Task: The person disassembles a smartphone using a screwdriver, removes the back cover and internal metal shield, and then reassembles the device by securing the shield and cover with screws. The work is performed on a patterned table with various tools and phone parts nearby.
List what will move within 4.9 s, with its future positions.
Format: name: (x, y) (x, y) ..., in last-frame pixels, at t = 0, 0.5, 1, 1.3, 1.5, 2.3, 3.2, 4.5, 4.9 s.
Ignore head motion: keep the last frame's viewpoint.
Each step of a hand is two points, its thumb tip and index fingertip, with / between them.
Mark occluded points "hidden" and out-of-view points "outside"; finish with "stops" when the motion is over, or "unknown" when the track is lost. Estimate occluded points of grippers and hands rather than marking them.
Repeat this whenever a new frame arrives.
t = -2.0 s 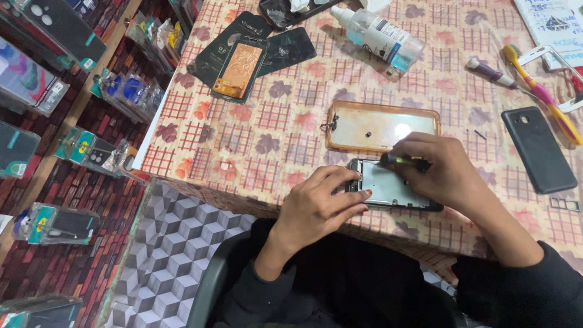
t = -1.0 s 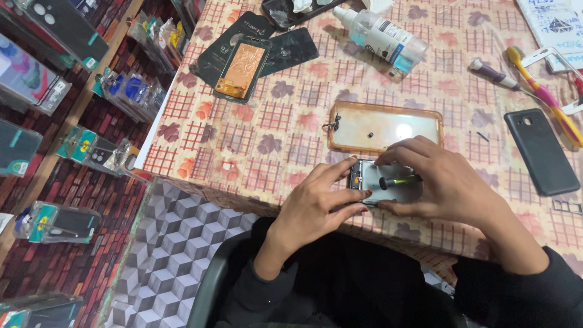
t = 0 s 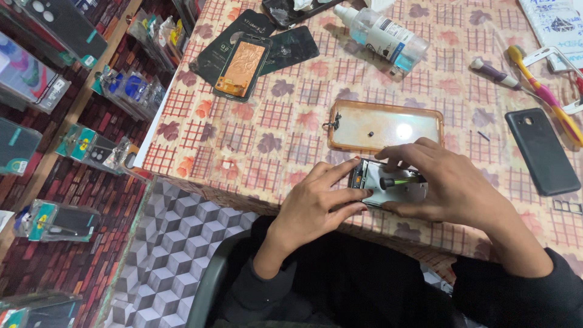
green and black screwdriver: (402, 181) (392, 177) (445, 126) (444, 120) (439, 122) (436, 115) (435, 125) (435, 116) (441, 116)
left hand: (364, 213)/(365, 195) (364, 212)/(361, 175) (363, 210)/(362, 195) (363, 210)/(365, 193) (364, 209)/(366, 192) (364, 211)/(366, 194) stops
right hand: (391, 210)/(380, 155) (393, 211)/(377, 169) (437, 130)/(435, 133) (451, 112)/(499, 86) (444, 113)/(475, 89) (421, 132)/(473, 96) (421, 140)/(480, 98) (422, 128)/(475, 95) (428, 127)/(486, 94)

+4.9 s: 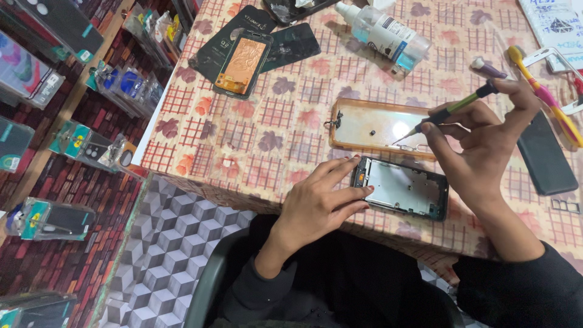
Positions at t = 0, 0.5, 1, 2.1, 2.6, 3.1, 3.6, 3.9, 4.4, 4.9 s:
green and black screwdriver: (441, 116) (411, 142) (408, 144) (406, 145) (401, 193) (394, 167) (402, 161) (399, 154) (399, 155) (407, 143)
right hand: (428, 126)/(487, 94) (404, 159)/(450, 116) (400, 162)/(443, 116) (398, 162)/(440, 117) (385, 200)/(413, 190) (391, 179)/(422, 157) (395, 173)/(438, 145) (399, 165)/(421, 133) (390, 170)/(426, 135) (399, 153)/(444, 118)

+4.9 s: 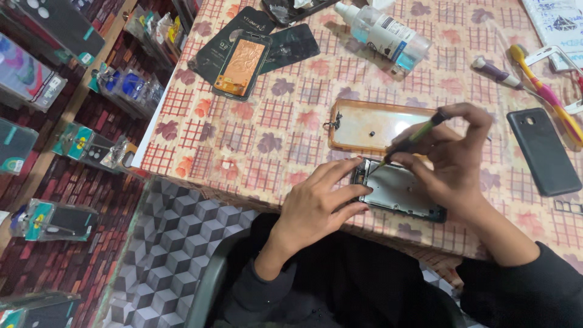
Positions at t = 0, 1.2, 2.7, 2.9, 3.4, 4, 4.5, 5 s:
green and black screwdriver: (407, 143) (443, 112) (436, 126) (433, 126) (429, 127) (430, 125) stops
opened smartphone with metal shield: (400, 189) (400, 188) (379, 180) stops
left hand: (366, 211)/(363, 193) (369, 212)/(380, 194) (361, 184)/(347, 189) (361, 186)/(353, 179) (359, 185)/(368, 169) stops
right hand: (400, 154)/(445, 118) (435, 115)/(490, 89) (425, 136)/(475, 98) (421, 136)/(468, 98) (420, 135)/(465, 98) (421, 136)/(466, 99) (424, 134)/(466, 97) (428, 133)/(470, 95)

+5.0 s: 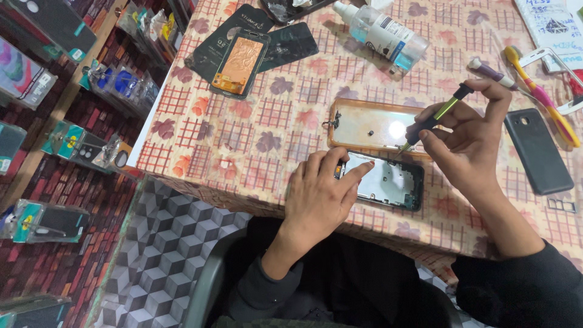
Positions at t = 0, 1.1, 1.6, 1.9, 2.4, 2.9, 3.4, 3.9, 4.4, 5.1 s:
green and black screwdriver: (430, 123) (428, 125) (429, 125) (430, 124) (429, 125) (428, 128) (423, 146) (415, 151) (434, 126) (422, 118)
right hand: (424, 132)/(465, 95) (424, 134)/(465, 98) (422, 133)/(463, 97) (423, 133)/(465, 97) (423, 134)/(465, 100) (422, 142)/(465, 106) (409, 156)/(460, 131) (400, 162)/(437, 138) (419, 132)/(471, 105) (414, 127)/(460, 99)

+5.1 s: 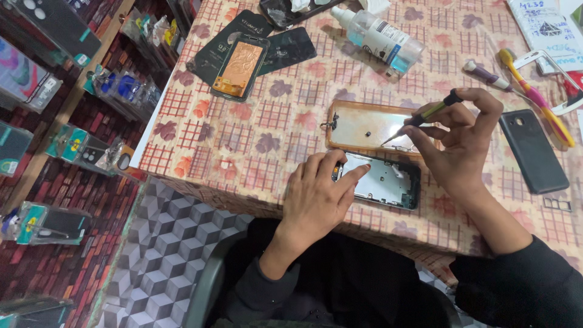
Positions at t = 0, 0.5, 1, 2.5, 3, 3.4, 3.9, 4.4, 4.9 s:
green and black screwdriver: (420, 119) (425, 119) (421, 119) (417, 121) (420, 120) (423, 119) (425, 118) (429, 118) (436, 124)
right hand: (412, 129)/(456, 101) (418, 127)/(467, 100) (414, 129)/(461, 101) (410, 130)/(452, 103) (414, 127)/(456, 101) (414, 127)/(461, 103) (417, 126)/(465, 101) (421, 128)/(474, 100) (426, 131)/(481, 105)

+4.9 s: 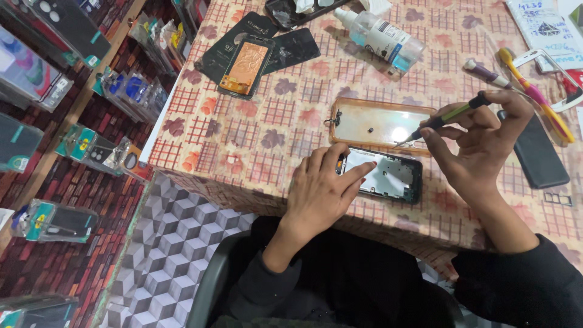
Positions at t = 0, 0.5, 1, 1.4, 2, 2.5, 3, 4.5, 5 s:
green and black screwdriver: (437, 122) (429, 122) (432, 118) (451, 110) (452, 116) (450, 118) (444, 120) (440, 119) (437, 121)
opened smartphone with metal shield: (378, 175) (376, 180) (372, 185) stops
yellowed clear phone case: (385, 126) (385, 126) (382, 127) (384, 125) (384, 132) (389, 116) (356, 102) (399, 132) (399, 132)
left hand: (360, 184)/(373, 165) (363, 191)/(367, 173) (375, 150)/(378, 134) (373, 149)/(373, 145) (367, 154)/(370, 146) (360, 119)/(365, 106) (338, 96)/(341, 74) (333, 141)/(334, 131) (332, 138)/(329, 126)
right hand: (427, 129)/(481, 103) (419, 132)/(467, 102) (425, 131)/(472, 82) (441, 118)/(484, 79) (446, 122)/(493, 84) (449, 120)/(491, 81) (442, 120)/(477, 86) (435, 128)/(481, 92) (434, 128)/(478, 91)

